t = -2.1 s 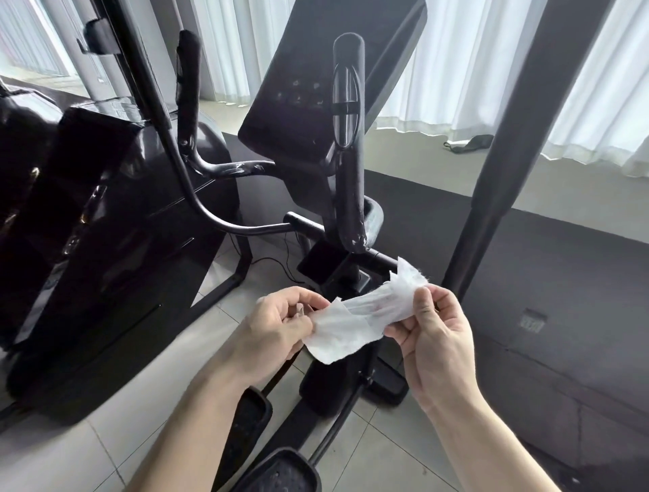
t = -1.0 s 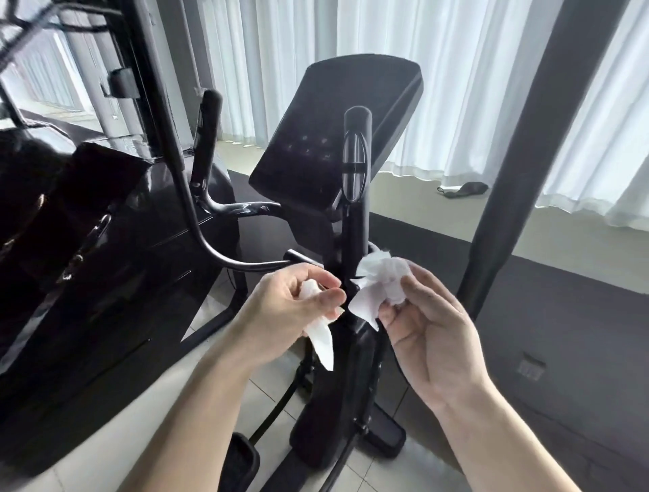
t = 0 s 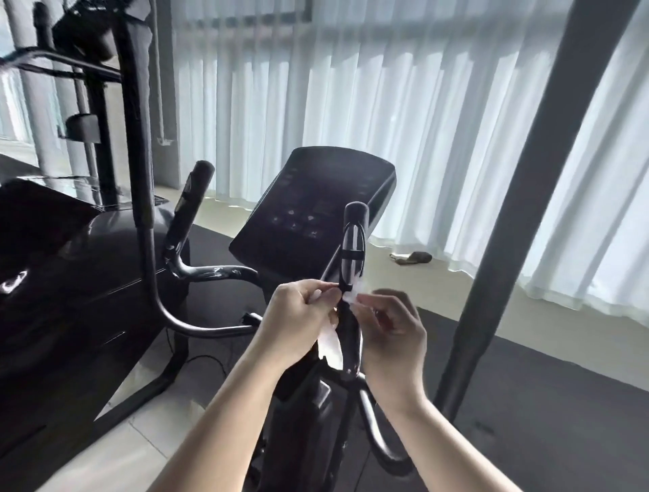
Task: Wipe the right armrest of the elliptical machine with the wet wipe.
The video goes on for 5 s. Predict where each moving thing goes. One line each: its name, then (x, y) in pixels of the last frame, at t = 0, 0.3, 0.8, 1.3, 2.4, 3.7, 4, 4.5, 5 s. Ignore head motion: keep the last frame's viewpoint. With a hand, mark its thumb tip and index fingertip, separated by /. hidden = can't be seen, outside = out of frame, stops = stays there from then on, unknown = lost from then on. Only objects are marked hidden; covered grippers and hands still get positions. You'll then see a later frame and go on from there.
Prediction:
white wet wipe: (351, 298) (361, 204) (360, 264) (324, 304) (343, 287) (347, 375) (348, 344) (350, 363) (374, 366)
torn strip of white wet wipe: (330, 343) (317, 337) (308, 343) (308, 366) (310, 372) (306, 402) (305, 404) (305, 409) (322, 414)
left hand: (335, 290)/(344, 295) (338, 285)/(342, 292) (340, 298)/(345, 293) (333, 323)/(340, 317) (335, 320)/(340, 314) (333, 348)/(336, 341) (333, 351)/(335, 350) (335, 348)/(337, 345) (346, 349)/(343, 346)
right hand: (356, 305)/(355, 299) (361, 212)/(364, 212) (365, 262)/(362, 257) (352, 310)/(332, 306) (363, 290)/(358, 295) (354, 382)/(346, 379) (354, 345)/(356, 340) (355, 366)/(356, 365) (375, 377)/(381, 369)

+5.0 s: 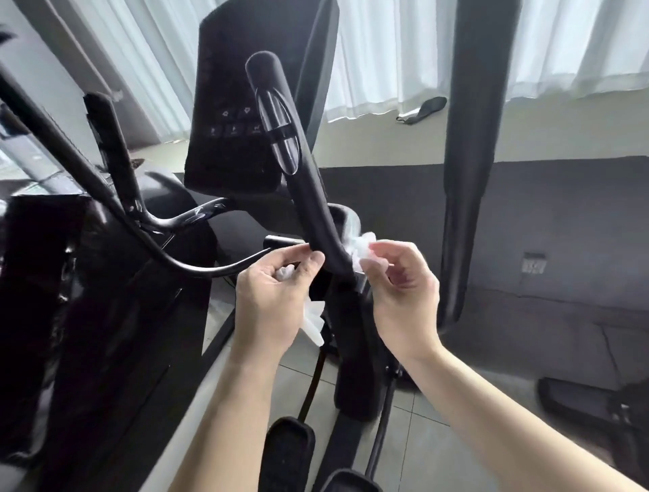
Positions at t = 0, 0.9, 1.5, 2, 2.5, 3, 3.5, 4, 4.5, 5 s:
white wet wipe: (363, 251) (353, 232) (359, 251) (366, 246) (350, 212) (361, 231) (358, 267) (345, 279) (296, 294) (303, 240)
torn strip of white wet wipe: (311, 318) (328, 307) (335, 305) (340, 304) (327, 307) (322, 308) (321, 307) (308, 323) (270, 374) (304, 277)
left hand: (318, 247)/(315, 245) (335, 239)/(327, 245) (337, 235)/(336, 242) (338, 233)/(342, 231) (336, 239)/(324, 247) (335, 242)/(323, 250) (335, 243)/(322, 253) (320, 254)/(318, 254) (291, 308)/(288, 297) (307, 253)/(316, 241)
right hand: (370, 261)/(370, 252) (364, 238)/(358, 225) (352, 272)/(353, 261) (369, 256)/(363, 245) (357, 224)/(348, 210) (364, 233)/(362, 232) (358, 267)/(355, 269) (337, 281)/(330, 273) (310, 301)/(302, 297) (351, 256)/(332, 232)

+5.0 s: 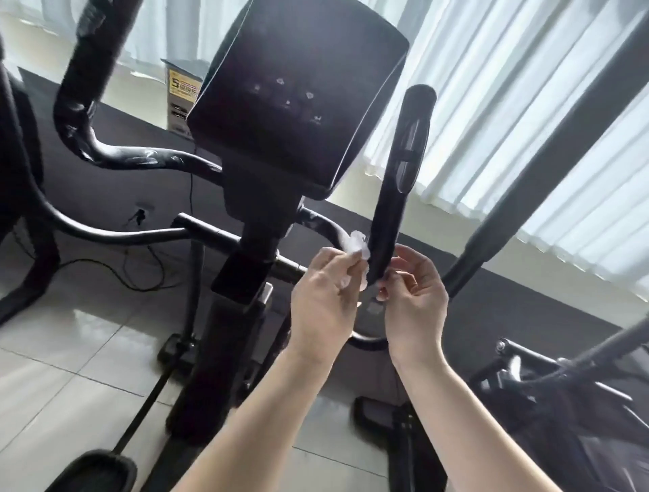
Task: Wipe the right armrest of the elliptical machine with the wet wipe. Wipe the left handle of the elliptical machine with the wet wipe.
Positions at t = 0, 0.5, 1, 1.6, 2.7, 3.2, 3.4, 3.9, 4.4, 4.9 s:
white wet wipe: (356, 249) (351, 266) (352, 266) (353, 262) (469, 343) (464, 237) (453, 216) (403, 199) (386, 194) (364, 200)
torn strip of white wet wipe: (344, 283) (352, 328) (351, 311) (347, 306) (464, 388) (472, 281) (468, 260) (429, 233) (403, 219) (384, 218)
left hand: (362, 262)/(366, 253) (353, 281)/(354, 271) (343, 269)/(347, 268) (343, 265)/(347, 260) (467, 348)/(471, 340) (471, 248)/(462, 238) (461, 231)/(455, 219) (411, 213)/(405, 196) (390, 196)/(376, 185) (369, 197)/(368, 194)
right hand: (392, 276)/(391, 251) (391, 280)/(386, 250) (392, 279)/(383, 254) (390, 281)/(379, 256) (476, 343)/(469, 342) (466, 240)/(459, 239) (454, 215)/(446, 212) (405, 187)/(396, 188) (395, 184)/(379, 192) (356, 194)/(354, 190)

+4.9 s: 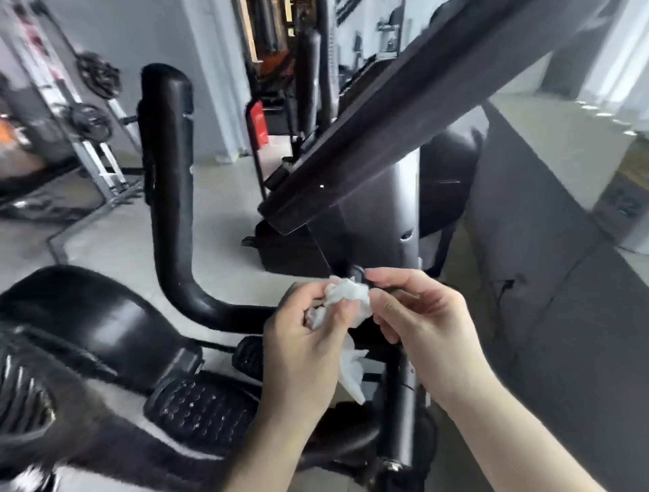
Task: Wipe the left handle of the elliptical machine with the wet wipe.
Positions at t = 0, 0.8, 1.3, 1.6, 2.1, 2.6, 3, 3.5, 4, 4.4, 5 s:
white wet wipe: (347, 297) (210, 236) (177, 171) (191, 99) (191, 99) (195, 108) (151, 157) (155, 164) (164, 197) (177, 187) (181, 225)
torn strip of white wet wipe: (351, 367) (230, 345) (211, 284) (209, 281) (199, 281) (200, 282) (208, 287) (204, 289) (203, 290) (209, 321) (222, 342)
left hand: (350, 299)/(350, 292) (171, 281)/(139, 255) (142, 223)/(137, 188) (151, 208)/(139, 183) (151, 212)/(135, 181) (154, 209)/(145, 178) (158, 201)/(171, 168) (156, 215)/(155, 177) (147, 224)/(148, 192) (149, 265)/(148, 230) (165, 293)/(148, 261)
right hand: (371, 292)/(369, 283) (230, 230)/(235, 234) (176, 164)/(189, 169) (186, 90)/(201, 73) (194, 102)/(197, 90) (200, 107)/(194, 88) (170, 178)/(155, 168) (171, 193)/(156, 176) (182, 204)/(167, 205) (193, 212)/(198, 210) (187, 233)/(199, 234)

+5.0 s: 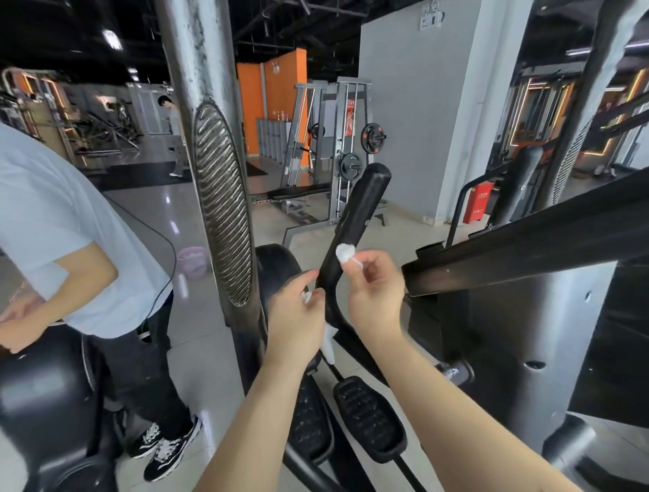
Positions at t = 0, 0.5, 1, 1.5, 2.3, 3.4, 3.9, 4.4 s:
white wet wipe: (346, 254) (331, 249) (327, 291) (352, 327) (321, 300) (355, 319) (374, 343) (393, 366)
torn strip of white wet wipe: (328, 342) (325, 358) (327, 356) (336, 366) (342, 381) (358, 403) (364, 414) (369, 419)
left hand: (316, 289)/(319, 266) (309, 309)/(322, 294) (309, 312)/(317, 290) (318, 323)/(318, 298) (322, 337)/(327, 311) (337, 358)/(326, 325) (343, 365)/(337, 328) (350, 374)/(347, 337)
right hand: (347, 260)/(352, 264) (336, 259)/(332, 259) (344, 289)/(337, 296) (367, 312)/(362, 325) (337, 302)/(335, 303) (368, 319)/(355, 322) (373, 332)/(371, 341) (392, 362)/(385, 367)

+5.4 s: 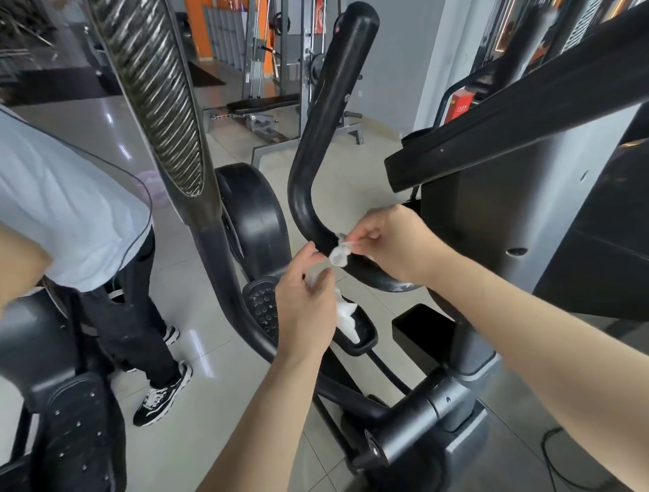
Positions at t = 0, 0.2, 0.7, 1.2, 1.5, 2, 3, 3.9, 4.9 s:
white wet wipe: (340, 254) (376, 279) (385, 279) (392, 275) (405, 289) (354, 279) (415, 322) (314, 218) (366, 275)
torn strip of white wet wipe: (346, 318) (329, 276) (319, 266) (323, 266) (323, 266) (324, 264) (371, 324) hidden (316, 254)
left hand: (326, 270)/(320, 238) (333, 274)/(329, 232) (346, 268)/(338, 233) (348, 265)/(338, 232) (348, 264)/(340, 230) (346, 265)/(339, 233) (396, 322)/(396, 320) (301, 251)/(307, 215) (312, 256)/(302, 215)
right hand: (346, 243)/(349, 251) (389, 268)/(384, 276) (406, 267)/(397, 273) (408, 279)/(399, 276) (394, 296)/(390, 300) (370, 280)/(362, 279) (435, 336)/(431, 329) (332, 217)/(320, 220) (377, 272)/(364, 277)

